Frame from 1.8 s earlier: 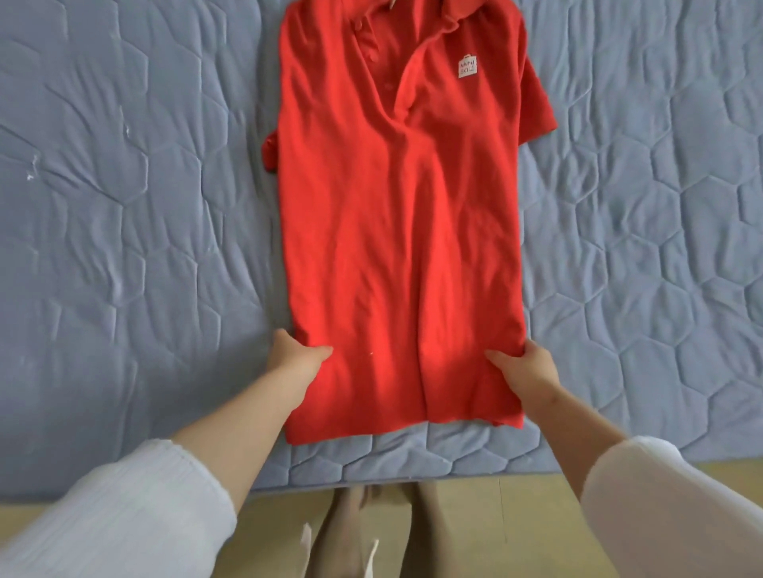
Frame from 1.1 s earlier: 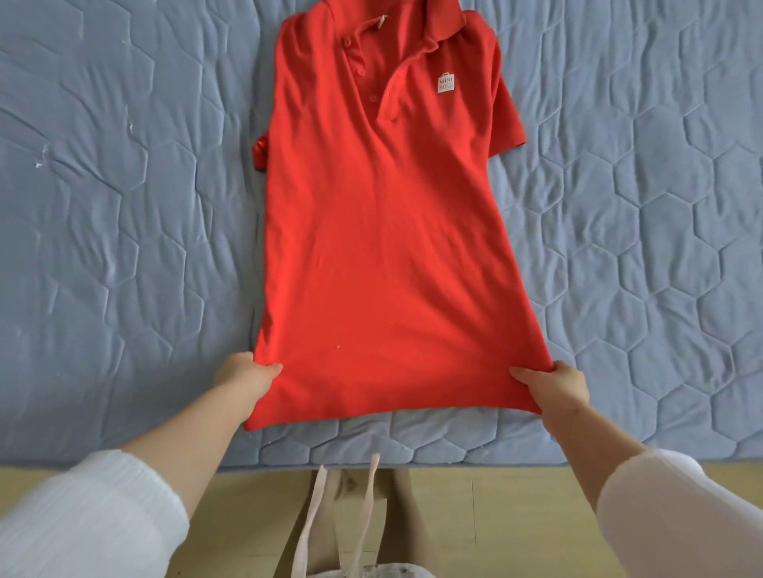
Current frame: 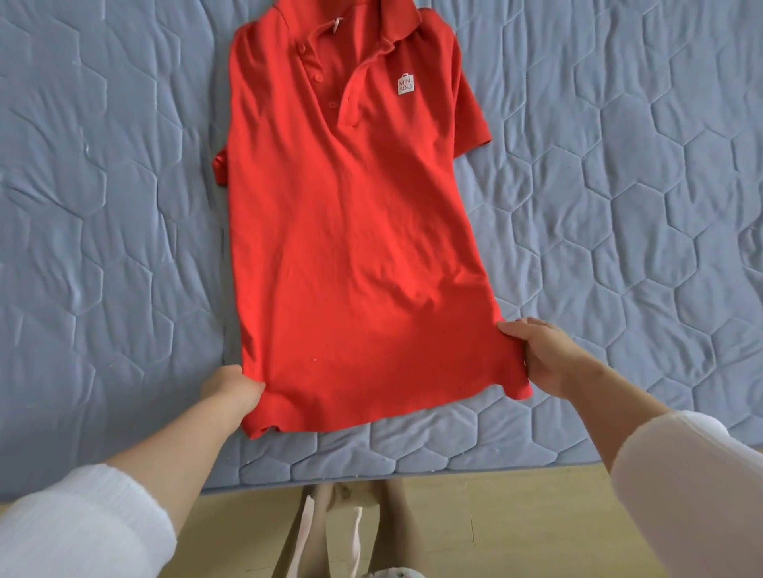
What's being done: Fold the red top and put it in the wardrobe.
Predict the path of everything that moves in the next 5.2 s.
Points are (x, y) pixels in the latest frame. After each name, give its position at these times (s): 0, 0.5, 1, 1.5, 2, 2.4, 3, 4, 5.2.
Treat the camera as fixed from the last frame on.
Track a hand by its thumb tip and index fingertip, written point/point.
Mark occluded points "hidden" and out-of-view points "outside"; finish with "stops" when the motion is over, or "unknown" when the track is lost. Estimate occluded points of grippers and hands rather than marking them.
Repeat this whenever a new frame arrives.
red polo shirt: (355, 226) (361, 227) (361, 237) (360, 213) (343, 206) (343, 204) (344, 204) (371, 197) (348, 205)
left hand: (261, 380)/(251, 382) (256, 386)/(243, 386) (228, 284)/(234, 286) (232, 149)/(239, 158) (134, 123)/(158, 134) (139, 91)/(135, 86) (327, 144)/(320, 91) (383, 180)/(360, 143) (180, 145)/(209, 178)
right hand: (492, 327)/(503, 332) (540, 338)/(545, 329) (373, 289)/(385, 276) (299, 255)/(355, 242) (299, 254)/(349, 240) (300, 256)/(352, 239) (469, 155)/(484, 157) (528, 86)/(527, 120) (365, 175)/(374, 147)

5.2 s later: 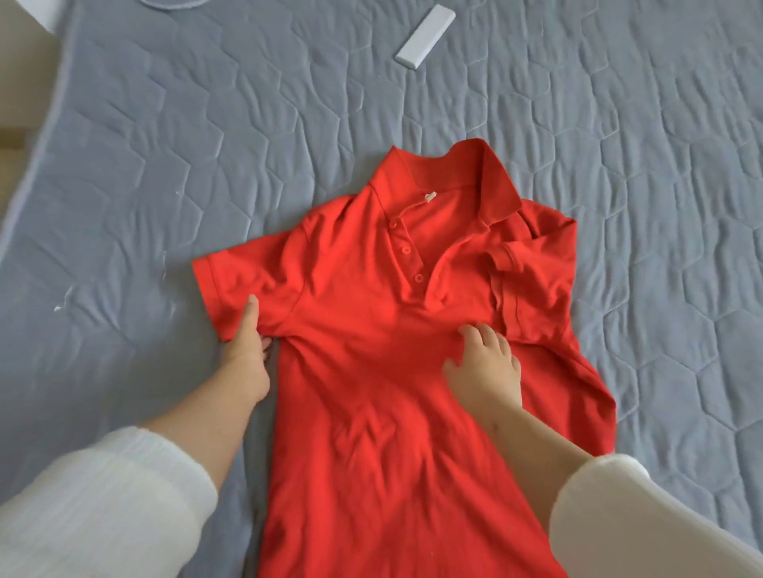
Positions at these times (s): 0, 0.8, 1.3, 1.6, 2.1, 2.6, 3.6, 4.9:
red polo shirt: (423, 381) (436, 379) (443, 404) (452, 417) (506, 447) (530, 431) (517, 400) (490, 470)
left hand: (260, 294)/(277, 322) (302, 283)/(287, 273) (303, 300)/(305, 317) (309, 293)/(302, 283) (464, 287)/(448, 244) (610, 352)/(577, 280) (484, 538)/(453, 523) (455, 352)/(449, 334)
right hand: (449, 356)/(460, 321) (408, 409)/(417, 383) (261, 488)/(303, 464) (325, 493)/(323, 474) outside outside outside/(633, 560) (576, 402)/(589, 366)

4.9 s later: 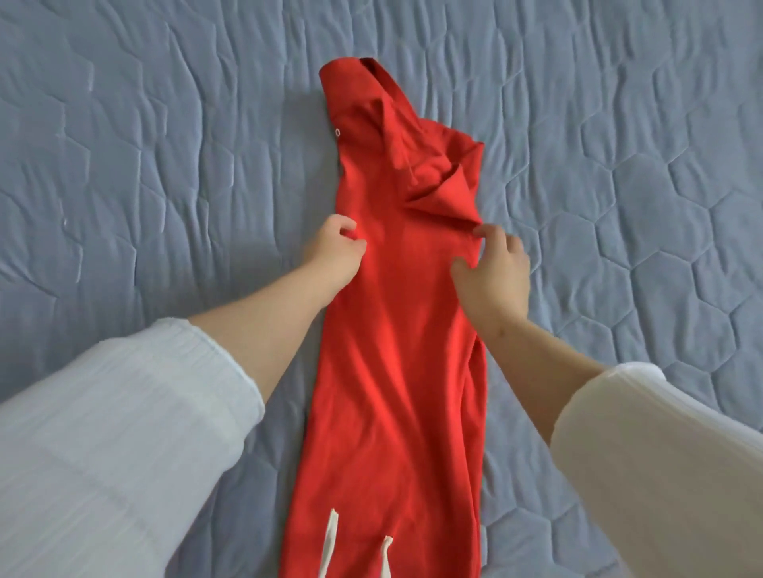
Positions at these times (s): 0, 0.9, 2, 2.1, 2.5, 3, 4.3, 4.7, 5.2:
red polo shirt: (399, 334) (409, 258) (408, 316) (406, 323) (402, 330) (414, 230) (405, 306) (399, 322) (390, 314)
left hand: (360, 238)/(356, 225) (365, 121)/(357, 100) (342, 456)/(332, 447) (338, 482)/(330, 470) (311, 414)/(309, 411) (323, 204)/(322, 206) (328, 423)/(320, 410) (358, 279)/(353, 285) (320, 250)/(292, 236)
right hand: (466, 256)/(480, 224) (467, 140)/(451, 128) (441, 492)/(446, 475) (435, 517)/(441, 496) (463, 436)/(461, 438) (531, 221)/(545, 213) (437, 441)/(440, 423) (461, 299)/(477, 294) (462, 238)/(477, 234)

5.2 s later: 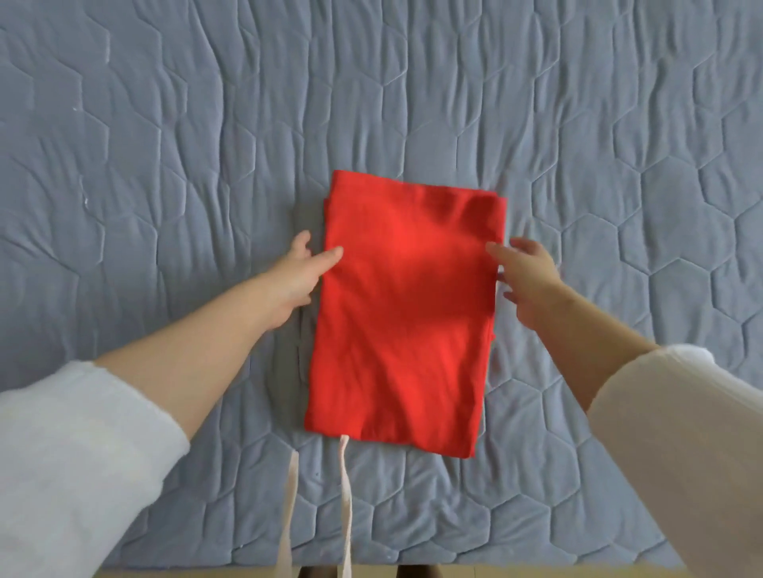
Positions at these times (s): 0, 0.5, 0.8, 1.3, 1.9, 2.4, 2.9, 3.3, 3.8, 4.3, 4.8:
red polo shirt: (408, 312) (411, 309) (413, 285) (386, 377) (388, 382) (347, 381) hidden hidden hidden hidden hidden
left hand: (343, 247)/(313, 229) (369, 308)/(366, 309) (341, 266)/(342, 239) (327, 387)/(319, 398) (337, 356)/(313, 357) (264, 345)/(270, 347) unknown
right hand: (485, 241)/(499, 236) (445, 322)/(445, 328) (475, 279)/(473, 266) (438, 393)/(445, 392) (440, 362)/(459, 370) (420, 340)/(423, 346) unknown

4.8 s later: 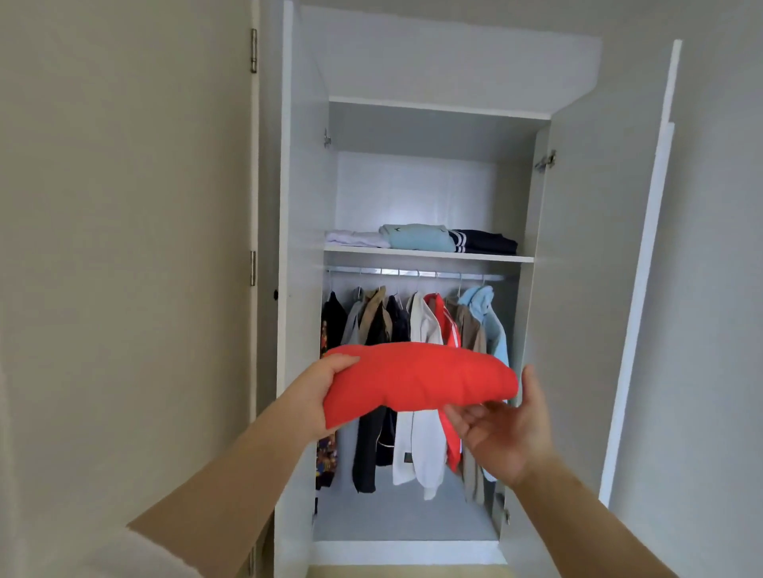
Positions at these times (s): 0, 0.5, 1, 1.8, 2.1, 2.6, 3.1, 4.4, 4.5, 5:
red polo shirt: (417, 378) (419, 283) (422, 237) (368, 199) (357, 228) (355, 230) (354, 235) (361, 230) stops
left hand: (364, 363)/(366, 366) (400, 272)/(384, 265) (398, 230)/(396, 240) (350, 196)/(353, 195) (341, 223)/(347, 220) (340, 211)/(343, 204) (356, 226)/(352, 234) (355, 226)/(361, 225) (354, 233)/(359, 231) (325, 257)/(330, 252)
right hand: (518, 362)/(464, 369) (430, 266)/(428, 273) (434, 229)/(431, 229) (383, 191)/(377, 194) (364, 221)/(362, 224) (357, 218)/(354, 217) (367, 220)/(364, 222) (374, 225)/(371, 226) (372, 230)/(369, 231) (352, 269)/(350, 270)

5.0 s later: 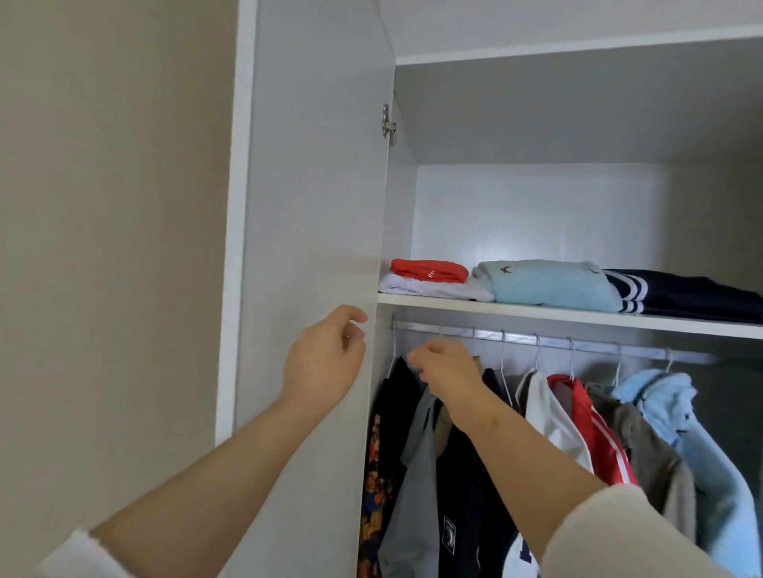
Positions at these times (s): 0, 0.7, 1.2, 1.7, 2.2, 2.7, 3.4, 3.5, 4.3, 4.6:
white wardrobe door: (304, 262) (331, 296) (439, 295) (479, 321) (474, 308) (466, 320) stops
white wardrobe door: outside outside outside outside outside outside outside outside (743, 345) (714, 335)
left hand: (350, 333)/(364, 321) (277, 327)/(258, 293) (507, 385)/(492, 305) (596, 367)/(581, 310) (583, 363)/(569, 322) outside outside outside (585, 395)/(563, 353) (588, 408)/(551, 345)
right hand: (414, 356)/(409, 359) (439, 417)/(434, 426) (633, 461)/(633, 468) (679, 460)/(676, 463) (659, 410)/(660, 413) outside outside outside (653, 413)/(647, 413) (614, 391)/(609, 394)

